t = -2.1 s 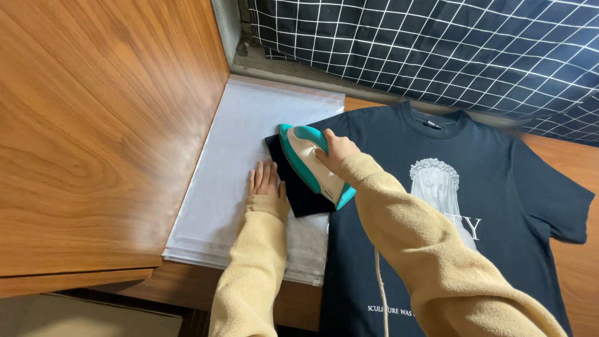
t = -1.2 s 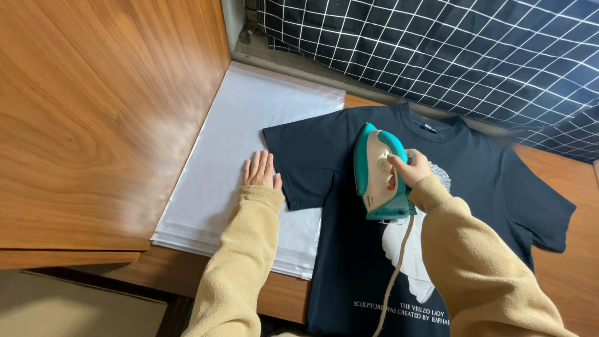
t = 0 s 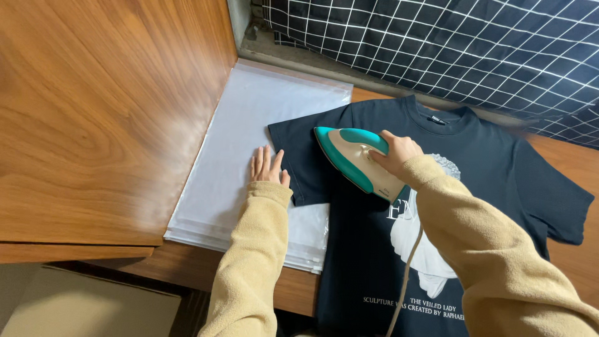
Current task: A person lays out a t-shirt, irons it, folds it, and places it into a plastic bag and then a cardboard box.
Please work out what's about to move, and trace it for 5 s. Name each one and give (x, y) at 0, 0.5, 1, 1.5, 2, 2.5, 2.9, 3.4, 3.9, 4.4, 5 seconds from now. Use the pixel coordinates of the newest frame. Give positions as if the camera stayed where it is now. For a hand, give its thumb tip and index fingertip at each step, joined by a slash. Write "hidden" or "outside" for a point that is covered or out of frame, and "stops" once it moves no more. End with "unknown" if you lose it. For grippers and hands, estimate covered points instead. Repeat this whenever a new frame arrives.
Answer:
teal and white iron: (360, 162) (344, 159) (343, 167) (342, 174) (361, 155) (349, 154) (334, 150) (361, 161) (370, 141) (392, 182) (390, 147)
right hand: (370, 156)/(379, 142) (363, 153)/(365, 136) (359, 156)/(355, 140) (360, 164)/(354, 150) (363, 149)/(376, 138) (354, 143)/(365, 135) (337, 140)/(349, 130) (367, 154)/(376, 142) (372, 122)/(387, 122) (402, 176)/(409, 171) (385, 130)/(393, 138)

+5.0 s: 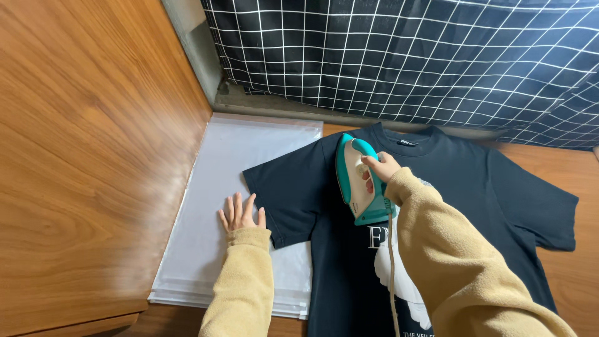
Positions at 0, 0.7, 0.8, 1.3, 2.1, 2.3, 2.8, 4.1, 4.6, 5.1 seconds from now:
teal and white iron: (362, 181) (372, 183) (370, 176) (387, 218) (359, 222) (368, 245) (457, 245) (516, 262) outside outside
left hand: (263, 211)/(255, 197) (263, 212)/(255, 197) (262, 212)/(255, 197) (264, 213)/(256, 197) (263, 211)/(257, 196) (263, 210)/(256, 196) (265, 213)/(259, 198) (379, 240)/(377, 217) (373, 239)/(370, 216) (376, 241)/(374, 218)
right hand: (354, 165)/(365, 171) (371, 160)/(377, 167) (372, 154)/(377, 161) (386, 202)/(391, 207) (357, 200)/(363, 207) (368, 227)/(375, 232) (464, 221)/(469, 234) (527, 261)/(541, 271) outside outside

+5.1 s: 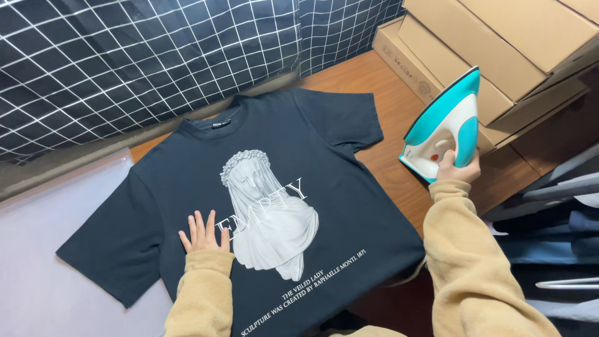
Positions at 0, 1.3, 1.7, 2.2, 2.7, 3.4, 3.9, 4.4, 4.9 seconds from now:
teal and white iron: (445, 131) (446, 160) (446, 160) (446, 160) (446, 160) (446, 160) (446, 160) (446, 160) (459, 153)
dark printed t-shirt: (264, 208) (272, 216) (268, 222) (268, 216) (264, 192) (258, 196) stops
left hand: (224, 231)/(213, 212) (176, 303)/(183, 260) (159, 302)/(168, 266) (154, 269)/(160, 278) (143, 216)/(140, 218) (205, 205)/(191, 189) (206, 194)/(189, 177) (225, 259)/(205, 233) (202, 250)/(193, 235)
right hand: (454, 153)/(461, 145) (364, 185)/(381, 181) (362, 179)/(367, 178) (370, 161)/(368, 161) (351, 123)/(356, 122) (283, 168)/(282, 149) (280, 160)/(282, 139) (326, 192)/(330, 167) (451, 174)/(483, 172)

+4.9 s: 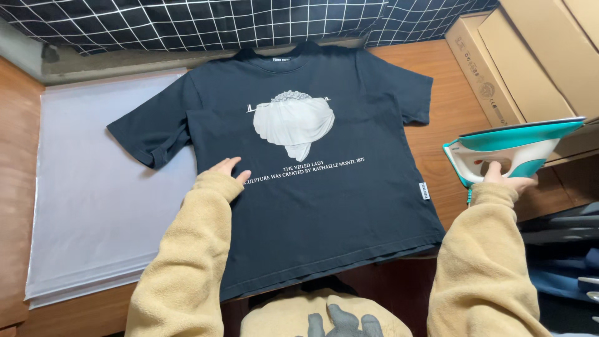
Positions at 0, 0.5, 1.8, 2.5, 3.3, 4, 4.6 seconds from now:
teal and white iron: (510, 152) (488, 133) (235, 182) (255, 233) (275, 179) (268, 220) (260, 190)
left hand: (246, 171)/(237, 158) (166, 144)/(164, 139) (191, 156)/(201, 145) (200, 161)/(200, 147) stops
right hand: (497, 168)/(529, 174) (507, 141)/(513, 146) (230, 181)/(238, 163) (268, 244)/(254, 222) (276, 184)/(288, 167) (284, 229)/(269, 209) (267, 193)/(271, 170)

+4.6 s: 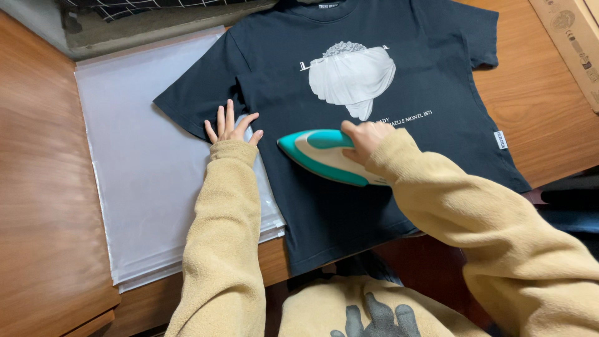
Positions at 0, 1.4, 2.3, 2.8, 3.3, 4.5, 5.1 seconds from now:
teal and white iron: (330, 156) (348, 179) (432, 117) (397, 152) (420, 166) (380, 207) (503, 168)
left hand: (261, 131)/(256, 116) (266, 132)/(265, 110) (303, 136)/(292, 113) (302, 135)/(292, 112) (303, 135)/(293, 112) (300, 134)/(292, 112) (299, 137)/(292, 112)
right hand: (344, 159)/(346, 133) (349, 171)/(347, 169) (456, 82)/(449, 92) (405, 130)/(402, 136) (432, 155)/(425, 156) (391, 209)/(384, 205) (521, 156)/(522, 161)

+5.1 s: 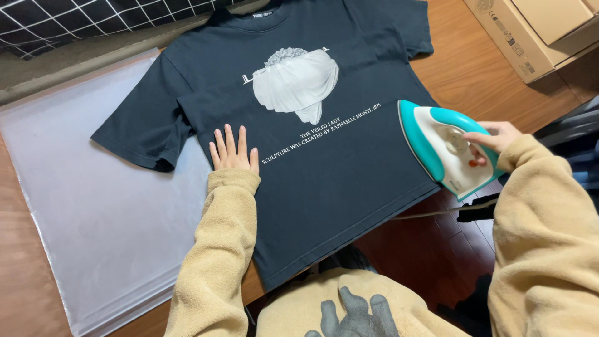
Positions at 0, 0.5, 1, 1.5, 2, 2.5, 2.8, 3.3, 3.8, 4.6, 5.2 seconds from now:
teal and white iron: (449, 150) (413, 166) (318, 209) (359, 211) (413, 182) (422, 174) (422, 159) (391, 168) (378, 131) (326, 221) (467, 86)
left hand: (254, 151)/(242, 127) (256, 149)/(243, 128) (243, 143)/(240, 128) (263, 138)/(244, 122) (265, 140)/(246, 122) (266, 140)/(247, 122) (266, 141)/(247, 123) (266, 140)/(247, 122) (265, 141)/(246, 122) (214, 129)/(218, 122) (253, 151)/(234, 131)
right hand: (462, 136)/(465, 141) (422, 147)/(427, 152) (331, 214)/(324, 205) (370, 214)/(362, 200) (435, 163)/(434, 171) (446, 152)/(443, 159) (453, 136)/(449, 143) (408, 142)/(410, 147) (388, 108)/(390, 108) (364, 224)/(334, 213) (480, 104)/(492, 99)

